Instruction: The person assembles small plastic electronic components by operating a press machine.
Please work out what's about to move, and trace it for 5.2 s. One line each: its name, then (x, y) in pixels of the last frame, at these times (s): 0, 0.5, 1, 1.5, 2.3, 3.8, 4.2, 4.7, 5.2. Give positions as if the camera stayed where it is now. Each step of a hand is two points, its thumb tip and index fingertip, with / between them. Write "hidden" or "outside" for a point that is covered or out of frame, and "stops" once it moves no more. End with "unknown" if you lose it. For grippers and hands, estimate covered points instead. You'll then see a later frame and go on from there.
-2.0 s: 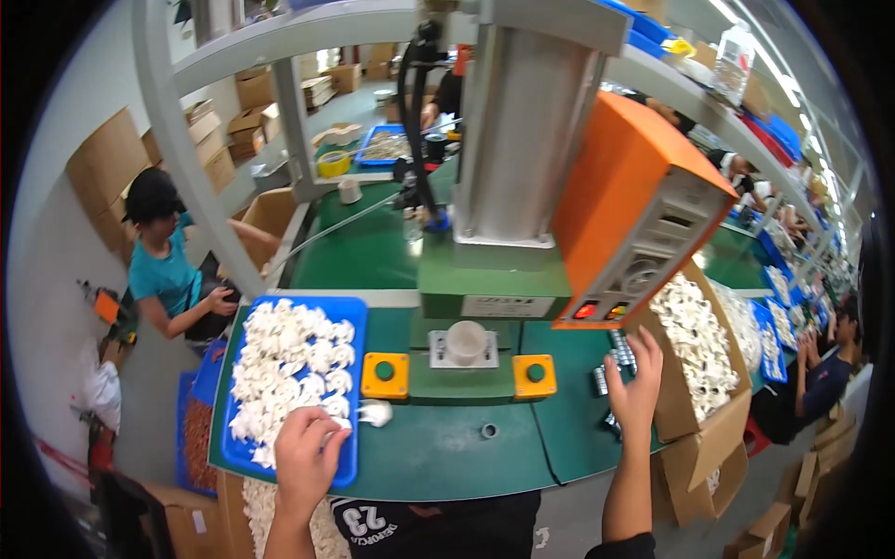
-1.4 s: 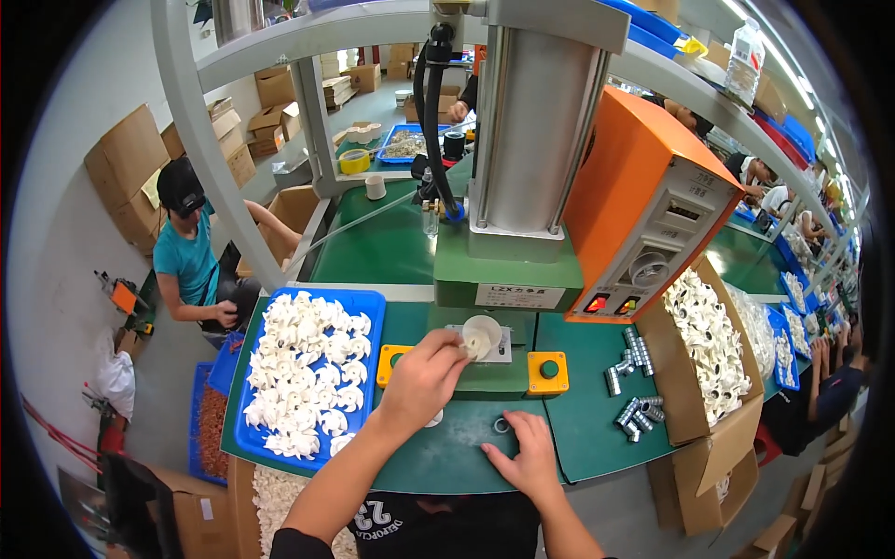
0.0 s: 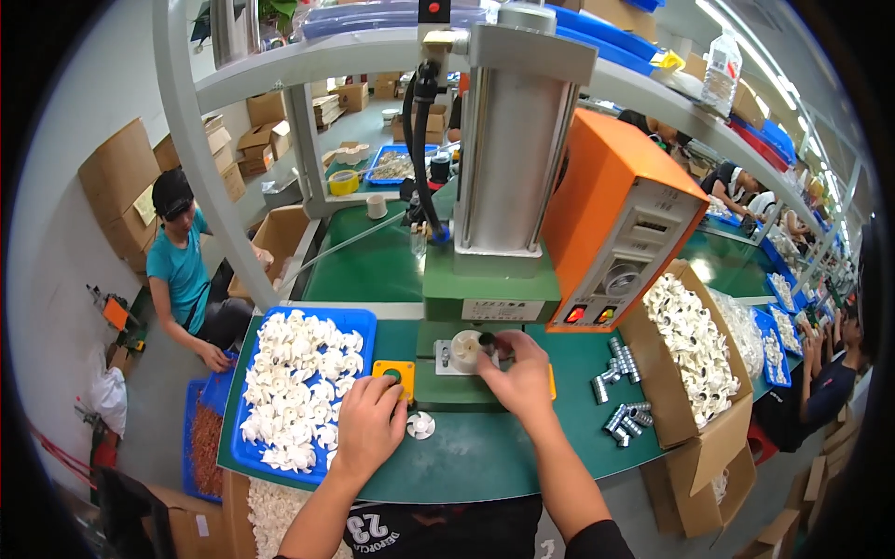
short stack of metal rings: (487, 341) (486, 415) (489, 445) (489, 445) (489, 445) (485, 444) (479, 343) (480, 412) (479, 449)
white plastic disc part: (420, 425) (420, 425) (420, 425) (420, 425) (420, 425) (475, 346) (464, 347) stops
left hand: (402, 404)/(400, 392) (393, 408)/(398, 382) (387, 403)/(396, 377) (410, 428)/(414, 411) (426, 445)/(432, 433) (467, 365)/(469, 347) (431, 393)/(423, 360) (393, 406)/(394, 376) (378, 405)/(392, 377)
right hand: (481, 357)/(495, 343) (482, 421)/(494, 406) (522, 404)/(542, 384) (528, 397)/(540, 384) (457, 338)/(473, 329) (483, 456)/(494, 441) (475, 359)/(490, 341) (479, 419)/(492, 404) (519, 409)/(543, 382)

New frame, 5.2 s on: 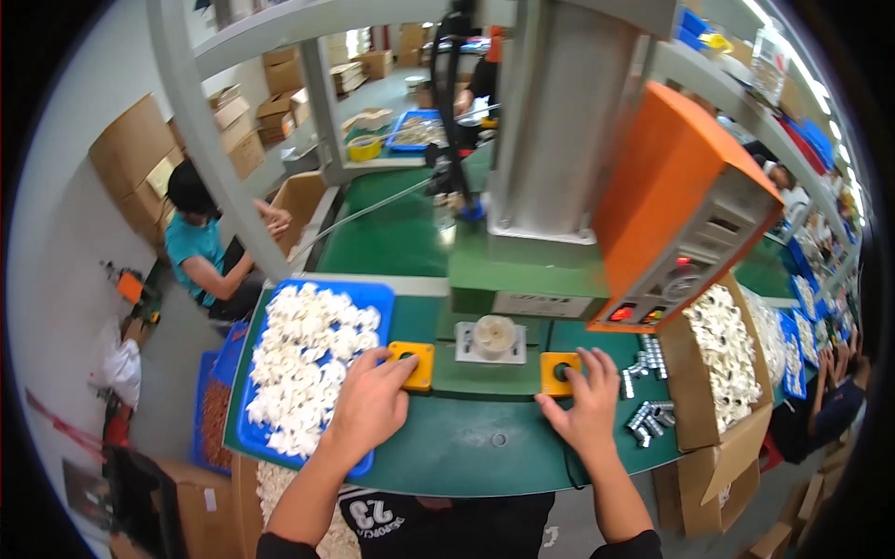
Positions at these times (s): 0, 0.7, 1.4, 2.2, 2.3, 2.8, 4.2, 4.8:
white plastic disc part: (494, 333) (494, 333) (543, 338) hidden hidden hidden hidden hidden
left hand: (397, 387)/(412, 358) (359, 463)/(366, 450) (380, 441)/(384, 419) (503, 348)/(503, 326) (500, 378)/(511, 338) (416, 398)/(417, 369) (356, 358)/(354, 334) (373, 382)/(360, 352)
right hand: (545, 399)/(573, 372) (537, 367)/(557, 355) (520, 347)/(542, 322) (513, 456)/(533, 430) (497, 456)/(510, 434) (508, 343)/(526, 323) (555, 386)/(570, 374) (479, 331)/(503, 304)

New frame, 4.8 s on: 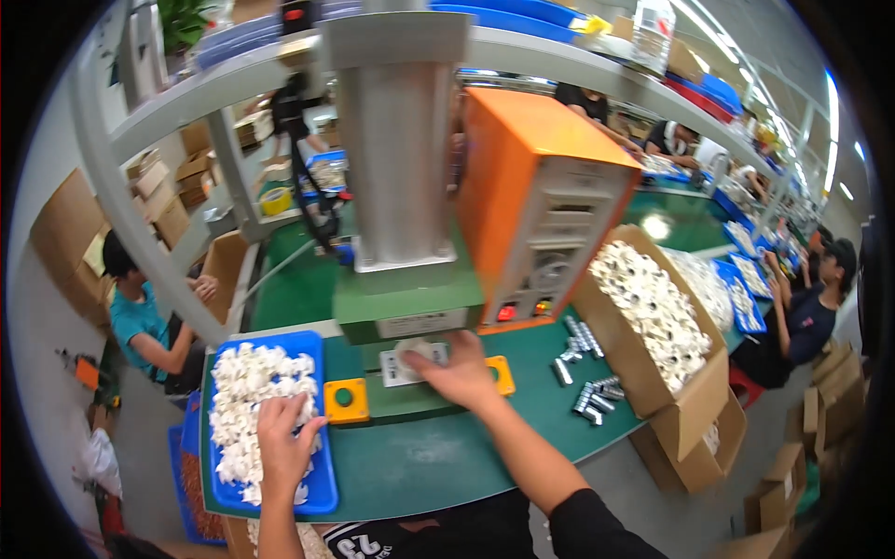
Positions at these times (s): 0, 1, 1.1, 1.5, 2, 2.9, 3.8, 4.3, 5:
tall stack of metal rings: (561, 372) (563, 370) (557, 369) (491, 363) (490, 366) (459, 433) (467, 439) stops
white plastic disc part: hidden hidden hidden hidden (423, 355) (422, 353) (422, 353) (422, 353) (474, 348)
left hand: (323, 423)/(304, 398) (438, 367)/(436, 343) (434, 367)/(434, 343) (434, 361)/(433, 338) (434, 338)/(427, 324) (369, 418)/(363, 402) (350, 405)/(349, 391) (311, 391)/(314, 379) (395, 366)/(389, 346)
right hand: (405, 356)/(424, 326) (554, 380)/(570, 371) (550, 378)/(564, 369) (483, 376)/(493, 357) (478, 379)/(489, 361) (456, 439)/(466, 423) (492, 388)/(502, 377) (467, 374)/(484, 355) (469, 352)/(482, 328)

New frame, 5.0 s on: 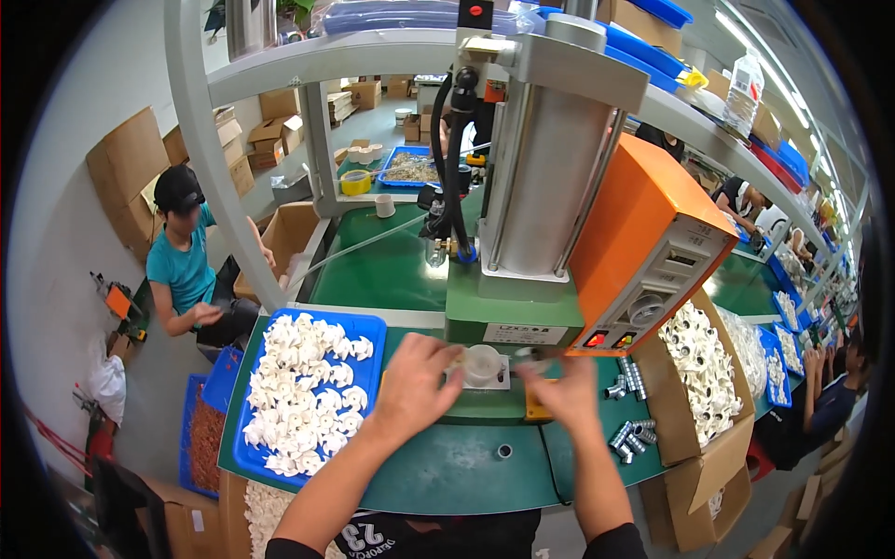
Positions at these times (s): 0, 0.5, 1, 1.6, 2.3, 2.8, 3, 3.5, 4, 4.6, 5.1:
tall stack of metal rings: (503, 451) (503, 451) (517, 419) (500, 365) (502, 451) stops
white plastic disc part: (456, 362) (489, 359) (481, 362) (481, 362) (481, 362) (481, 362) (481, 362) (481, 362) (481, 362) (624, 369) hidden
white plastic disc part: hidden hidden hidden hidden hidden hidden hidden hidden hidden (384, 336) (486, 360)
left hand: (454, 368)/(452, 348) (482, 381)/(489, 361) (424, 408)/(424, 380) (409, 402)/(409, 388) (403, 396)/(405, 385) (398, 388)/(400, 377) (406, 401)/(408, 385) (393, 380)/(395, 372) (347, 350)/(360, 333) (362, 339)/(366, 331) (481, 346)/(483, 327)
right hand: (525, 369)/(541, 348) (556, 448)/(573, 419) (496, 426)/(511, 411) (483, 379)/(496, 365) (527, 420)/(552, 397) (530, 419)/(547, 401) (531, 418)/(548, 399) (529, 420)/(549, 397) (502, 390)/(522, 362) (602, 363)/(625, 342) (509, 467)/(522, 442)

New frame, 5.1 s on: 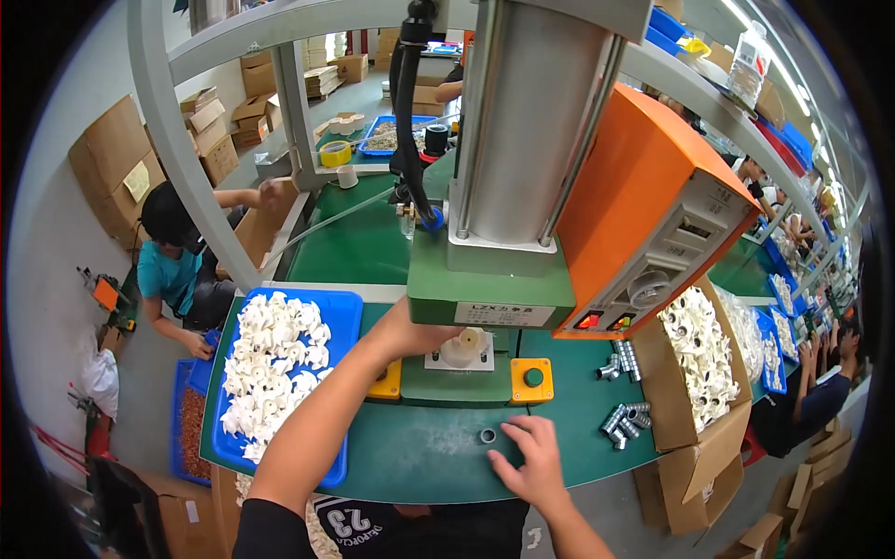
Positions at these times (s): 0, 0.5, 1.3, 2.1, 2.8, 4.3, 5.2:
tall stack of metal rings: (487, 436) (487, 437) (475, 334) (484, 438) (484, 438) (481, 441) (463, 437)
left hand: (463, 323)/(465, 303) (455, 320)/(458, 301) (386, 393)/(382, 377) (389, 390)/(386, 375) (324, 321)/(323, 305) (434, 338)/(430, 330) (384, 390)/(385, 373)
right hand: (495, 452)/(509, 426) (482, 445)/(491, 429) (463, 350)/(478, 333) (516, 400)/(536, 379) (488, 378)/(507, 351) (474, 451)/(481, 430) (462, 441)/(474, 430)

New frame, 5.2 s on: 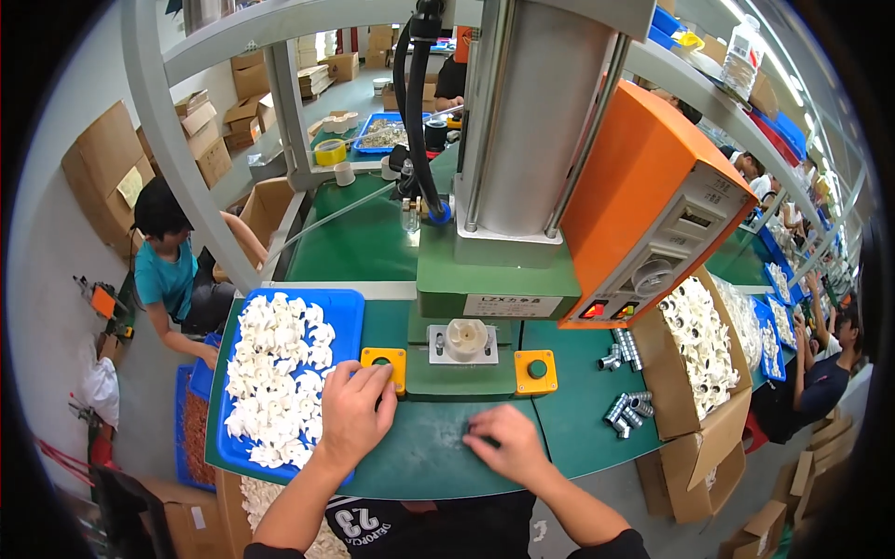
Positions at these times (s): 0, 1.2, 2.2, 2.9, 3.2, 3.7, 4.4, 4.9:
tall stack of metal rings: (468, 430) (476, 439) (476, 439) (476, 439) (481, 438) (503, 389) hidden hidden
white plastic disc part: hidden hidden hidden (343, 347) (465, 336) stops
left hand: (388, 386)/(388, 369) (336, 363)/(328, 353) (316, 369)/(314, 361) (355, 353)/(343, 331) (468, 348)/(460, 330) (454, 365)/(448, 330) (389, 395)/(386, 371) (393, 395)/(390, 371)
right hand: (468, 434)/(479, 423) (503, 374)/(521, 352) (629, 308)/(659, 282) (471, 449)/(480, 427) (477, 447)/(483, 428) (491, 395)/(500, 375) (483, 354)/(505, 310) (528, 367)/(520, 325)

